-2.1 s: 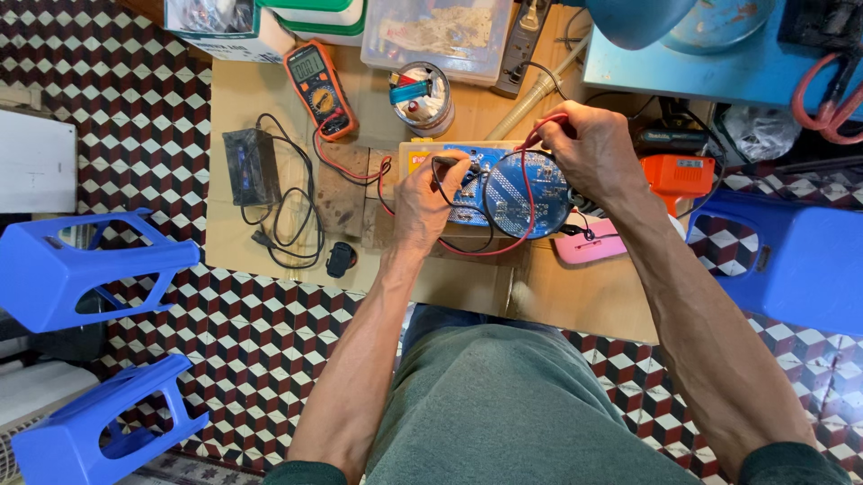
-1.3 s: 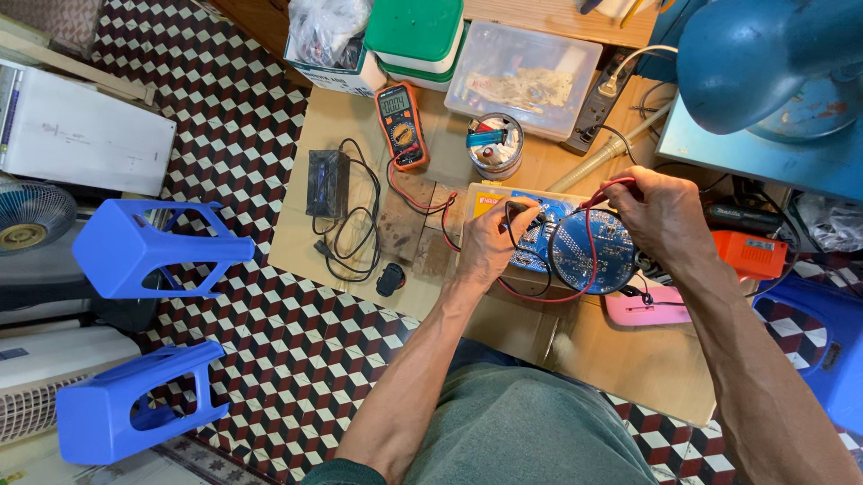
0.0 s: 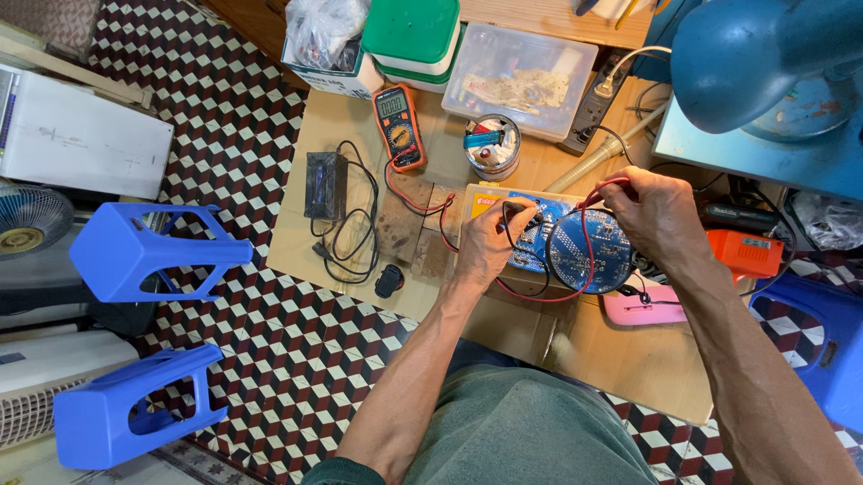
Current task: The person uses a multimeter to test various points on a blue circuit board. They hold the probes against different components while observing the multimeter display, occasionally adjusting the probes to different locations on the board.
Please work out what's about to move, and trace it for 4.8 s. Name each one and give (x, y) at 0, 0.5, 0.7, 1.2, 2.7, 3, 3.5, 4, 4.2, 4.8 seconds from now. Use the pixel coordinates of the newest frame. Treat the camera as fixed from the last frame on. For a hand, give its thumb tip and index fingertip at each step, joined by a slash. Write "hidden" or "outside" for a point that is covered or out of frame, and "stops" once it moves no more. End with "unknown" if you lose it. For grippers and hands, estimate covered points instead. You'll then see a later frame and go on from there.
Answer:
red multimeter probe: (597, 197) (596, 197) (596, 196) (600, 195) (615, 196) (615, 195) (615, 197) (622, 197) (637, 195) (662, 205)
right hand: (604, 188)/(605, 185) (603, 187)/(605, 186) (603, 188)/(604, 186) (605, 188)/(611, 186) (622, 186)/(620, 186) (622, 186)/(619, 186) (625, 187)/(621, 187) (634, 188)/(629, 188) (653, 187)/(652, 187) (655, 201)/(664, 212)

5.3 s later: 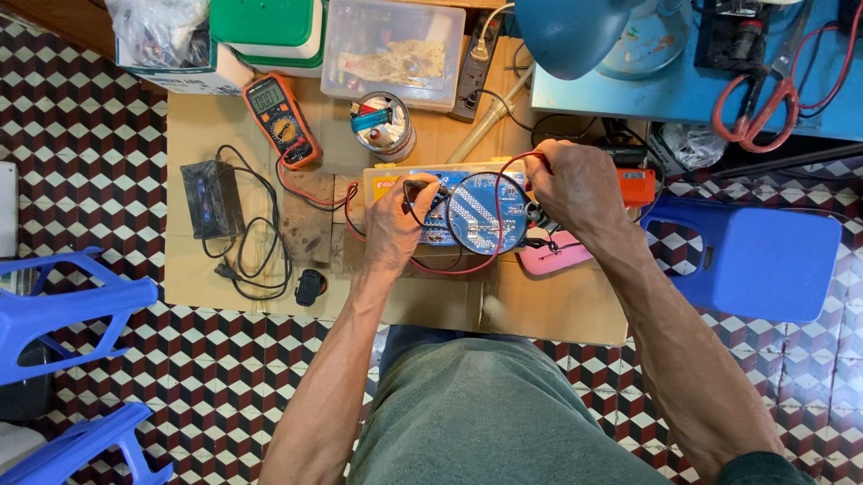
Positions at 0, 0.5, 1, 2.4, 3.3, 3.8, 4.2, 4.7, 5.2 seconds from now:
red multimeter probe: (539, 159) (528, 146) (511, 152) (508, 155) (508, 155) (502, 155) (505, 156) (504, 154) (490, 162)
left hand: (434, 186)/(432, 182) (428, 187)/(426, 182) (430, 188)/(428, 183) (429, 186)/(426, 184) (428, 187)/(426, 184) (431, 187)/(427, 184) (430, 191)/(429, 183) (431, 190)/(428, 182) (417, 191)/(415, 183)
right hand: (529, 157)/(542, 167) (538, 133)/(534, 136) (519, 144)/(511, 147) (512, 147)/(507, 152) (511, 147)/(507, 152) (500, 151)/(501, 149) (500, 152)/(504, 150) (497, 150)/(503, 149) (495, 152)/(497, 150)

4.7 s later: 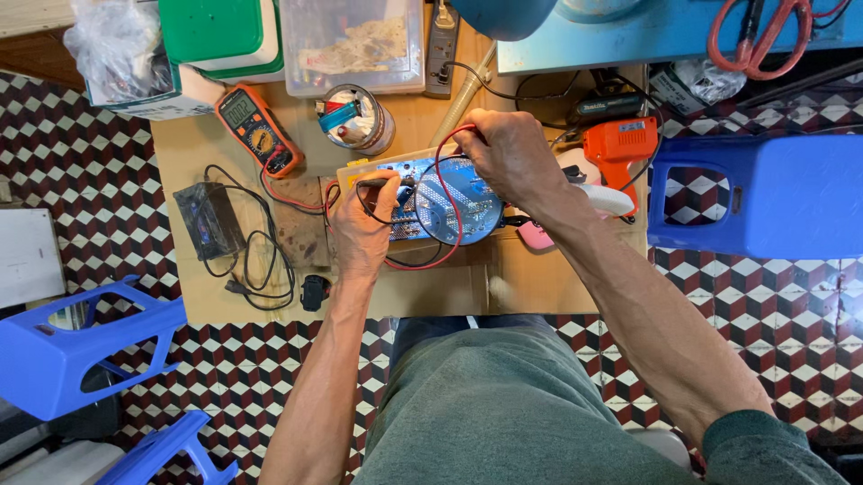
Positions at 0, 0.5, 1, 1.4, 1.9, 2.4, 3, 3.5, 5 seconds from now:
red multimeter probe: (467, 137) (454, 148) (451, 149) (456, 155) (460, 154) (459, 154) (457, 155) (457, 154) (455, 142)
left hand: (395, 184)/(392, 175) (382, 187)/(379, 178) (377, 187)/(374, 176) (386, 194)/(386, 182) (388, 194)/(387, 185) (387, 192)/(388, 184) (390, 192)/(388, 183) (388, 190)/(387, 183) (386, 185)/(384, 177)

